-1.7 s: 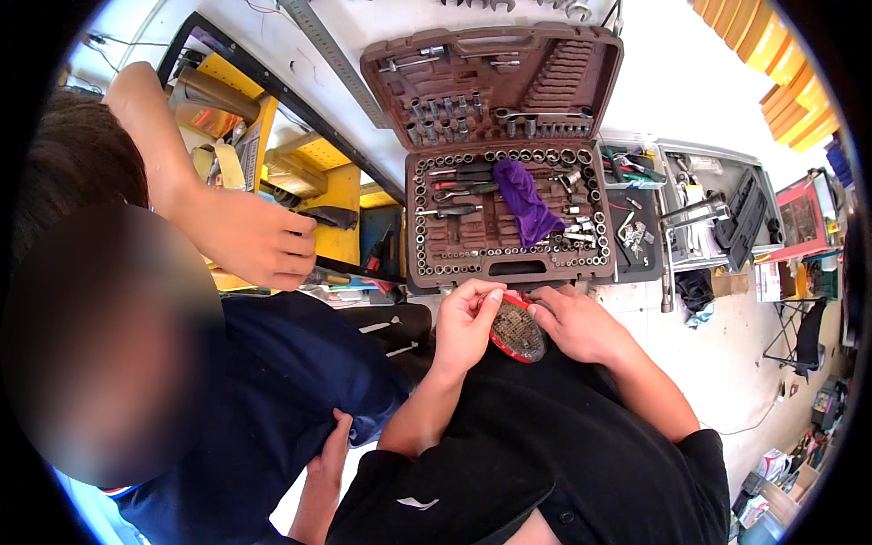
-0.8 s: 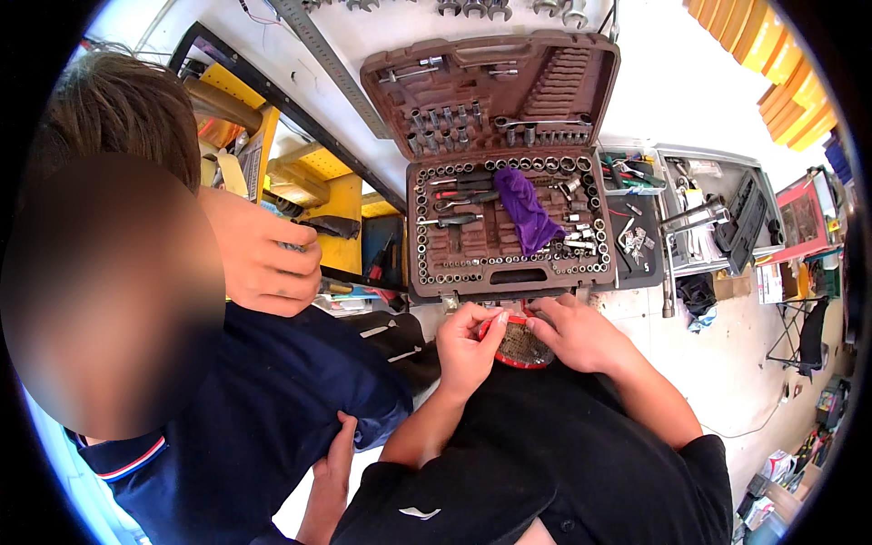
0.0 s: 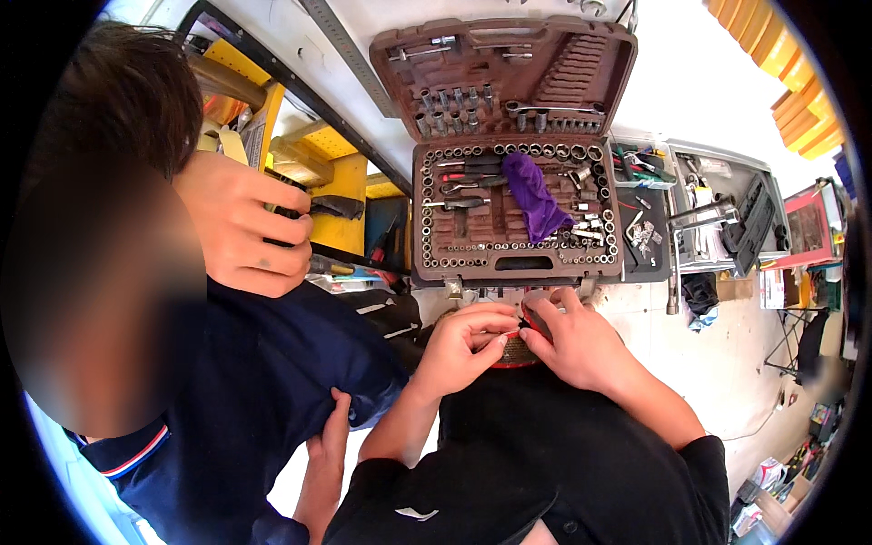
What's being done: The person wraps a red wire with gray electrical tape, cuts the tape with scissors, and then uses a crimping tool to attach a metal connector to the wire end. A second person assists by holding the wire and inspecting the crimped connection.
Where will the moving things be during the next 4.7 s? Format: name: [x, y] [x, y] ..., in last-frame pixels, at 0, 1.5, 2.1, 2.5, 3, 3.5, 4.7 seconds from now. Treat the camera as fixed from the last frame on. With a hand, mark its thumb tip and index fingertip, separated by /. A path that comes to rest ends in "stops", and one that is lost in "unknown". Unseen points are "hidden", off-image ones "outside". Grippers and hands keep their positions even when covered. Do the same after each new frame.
oval metal emblem with red-taped rim: [512, 350] [518, 352] [520, 358] [530, 347] [536, 339] [533, 335] [527, 348]
gray tape roll with red backing: [548, 311] [586, 317] [573, 317] [604, 313] [605, 310] [585, 303] [589, 291]
left hand: [508, 338]/[515, 317] [514, 341]/[517, 332] [525, 339]/[525, 335] [526, 339]/[532, 326] [526, 336]/[530, 321] [526, 330]/[527, 321] [536, 322]/[541, 313]
right hand: [530, 333]/[539, 304] [542, 332]/[553, 307] [540, 338]/[543, 306] [565, 339]/[568, 305] [569, 326]/[578, 298] [559, 321]/[568, 293] [554, 322]/[559, 286]

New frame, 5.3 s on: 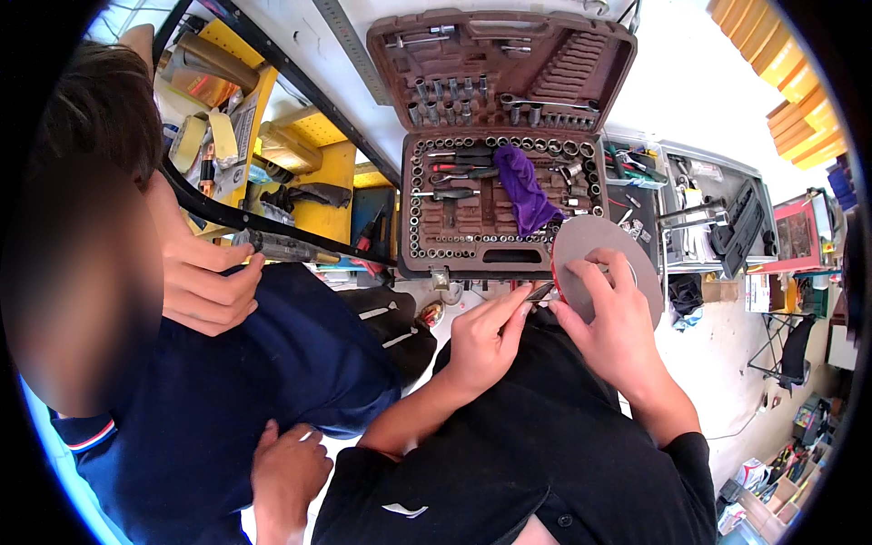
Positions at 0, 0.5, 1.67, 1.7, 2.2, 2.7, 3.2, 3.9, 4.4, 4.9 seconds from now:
oval metal emblem with red-taped rim: [533, 298] [533, 304] [527, 345] [525, 345] [532, 330] [530, 301] [521, 309] [512, 308] [498, 285] [493, 317]
gray tape roll with red backing: [606, 274] [599, 273] [574, 281] [571, 282] [580, 276] [576, 271] [558, 273] [546, 259] [536, 243] [519, 246]
left hand: [525, 305]/[527, 284] [524, 309]/[526, 292] [529, 318]/[535, 299] [529, 318]/[535, 298] [535, 310]/[538, 295] [527, 297]/[531, 280] [519, 304]/[522, 290] [513, 281]/[515, 270] [512, 272]/[510, 265] [487, 271]/[488, 270]
right hand: [562, 308]/[576, 267] [558, 301]/[575, 264] [548, 313]/[561, 277] [547, 314]/[560, 277] [564, 311]/[571, 273] [561, 295]/[572, 265] [545, 296]/[559, 269] [534, 279]/[546, 251] [525, 269]/[519, 238] [498, 276]/[500, 240]

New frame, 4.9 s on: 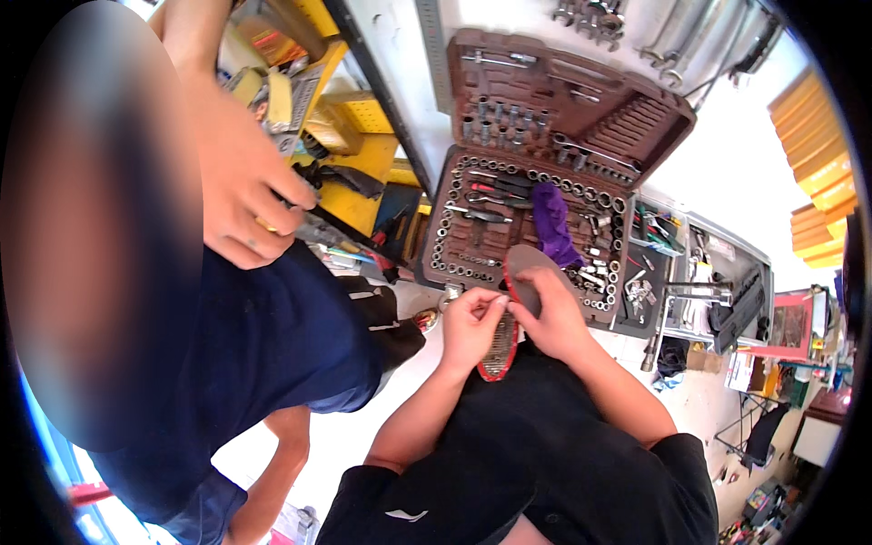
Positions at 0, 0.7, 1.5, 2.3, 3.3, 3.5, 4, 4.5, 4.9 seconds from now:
oval metal emblem with red-taped rim: [499, 343] [476, 327] [446, 290] [479, 330] [481, 333] [481, 336] stops
gray tape roll with red backing: [540, 283] [542, 261] stops
blue-handled scissors: hidden hidden hidden [544, 364] [538, 345] [527, 340] stops
left hand: [503, 299]/[504, 298] [474, 290]/[475, 294] [462, 256]/[464, 264] [473, 300]/[478, 297] [490, 301]/[493, 307] stops
right hand: [514, 307]/[524, 274] [518, 318]/[526, 295] [565, 315]/[574, 306] [537, 383]/[538, 383] [534, 360]/[539, 365] [522, 360]/[536, 350] stops

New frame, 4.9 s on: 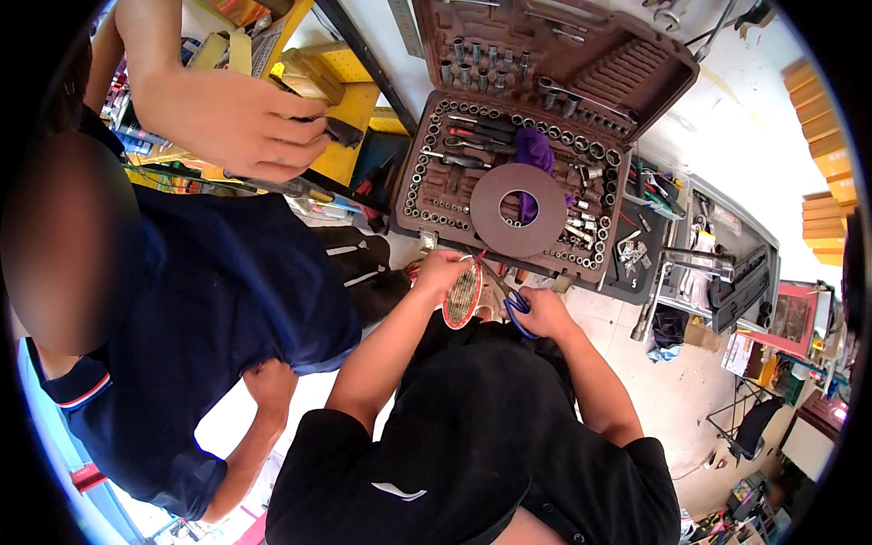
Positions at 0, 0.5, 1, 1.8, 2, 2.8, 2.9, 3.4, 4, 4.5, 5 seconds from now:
oval metal emblem with red-taped rim: [462, 293] [461, 294] [458, 294] [444, 282] [449, 282] [459, 263] [457, 259] [437, 249] [445, 234] [460, 224] [464, 226]
blue-handled scissors: [510, 296] [507, 296] [508, 296] [530, 304] [536, 309] [518, 152] stops
left hand: [473, 259]/[471, 263] [470, 261]/[472, 261] [472, 261]/[473, 262] [452, 248]/[453, 249] [455, 246]/[459, 247] [461, 227]/[466, 227] [462, 225]/[466, 223] [456, 220]/[454, 219] [455, 214]/[451, 211] [449, 180]/[459, 176] [436, 176]/[459, 173]
right hand: [504, 314]/[525, 306] [495, 322]/[517, 298] [496, 303]/[513, 303] [520, 312]/[532, 319] [531, 325]/[544, 326] [531, 175]/[539, 155] [525, 171]/[530, 150] [465, 221]/[460, 216] [462, 218]/[465, 214] [455, 219]/[452, 211] [506, 183]/[483, 192]

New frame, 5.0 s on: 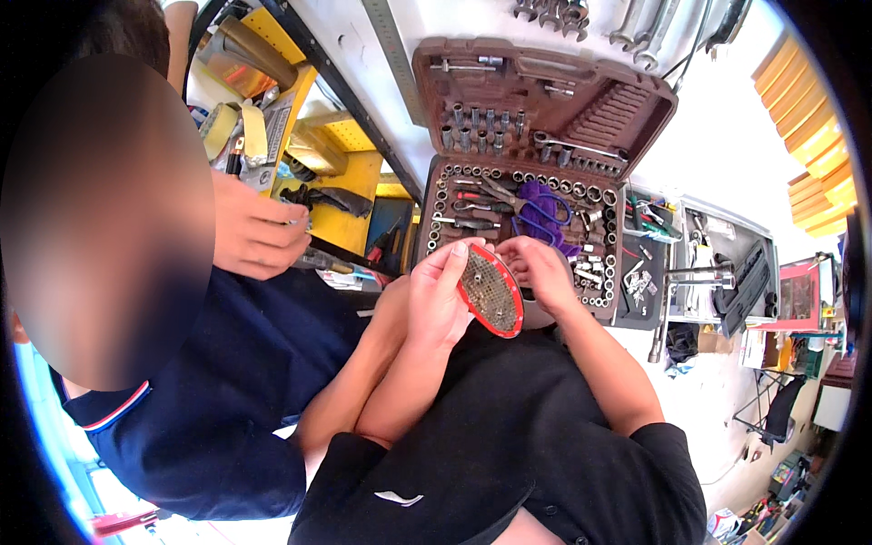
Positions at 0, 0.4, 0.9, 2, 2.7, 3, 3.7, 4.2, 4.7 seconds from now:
oval metal emblem with red-taped rim: [489, 289] [495, 290] [511, 308] [519, 334] [523, 329] [532, 333] [537, 341] [543, 346] [479, 349]
left hand: [459, 246]/[478, 240] [460, 243]/[483, 237] [482, 266]/[526, 252] [457, 284]/[540, 249] [446, 289]/[555, 254] [453, 299]/[566, 258] [467, 325]/[571, 278] [474, 336]/[571, 284] [480, 311]/[456, 235]
right hand: [518, 242]/[497, 252] [519, 303]/[505, 317] [542, 301]/[527, 342] [560, 394]/[521, 354] [553, 385]/[522, 336] [560, 389]/[532, 334] [544, 395]/[558, 316] [541, 400]/[548, 327] [526, 396]/[525, 225]

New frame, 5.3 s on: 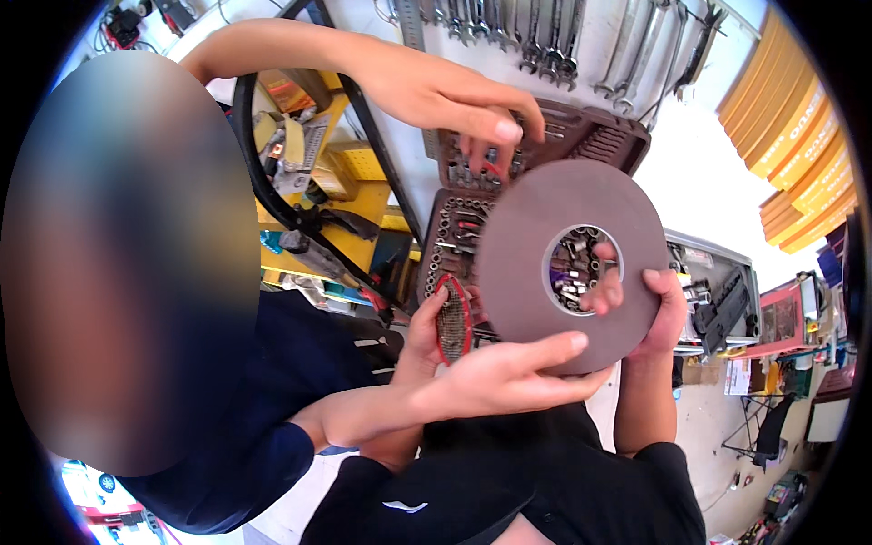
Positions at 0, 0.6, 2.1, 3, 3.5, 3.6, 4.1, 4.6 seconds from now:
oval metal emblem with red-taped rim: [454, 322] [542, 356] [529, 359] [533, 337] [536, 337] [535, 338] [531, 334] [530, 329]
gray tape roll with red backing: [575, 267] [573, 309] [564, 308] [584, 294] [586, 296] [585, 298] stops
left hand: [553, 326]/[595, 337] [538, 310]/[559, 323] [503, 329]/[519, 322] [538, 357]/[519, 305] [546, 350]/[531, 307] [545, 348]/[529, 307] [541, 342]/[521, 310] [534, 331]/[525, 303]
right hand: [662, 275]/[602, 247] [605, 305]/[602, 287] [562, 322]/[553, 305] [559, 340]/[553, 328] [559, 339]/[552, 329] [557, 341]/[552, 330] [553, 340]/[549, 329] [551, 338]/[546, 325]

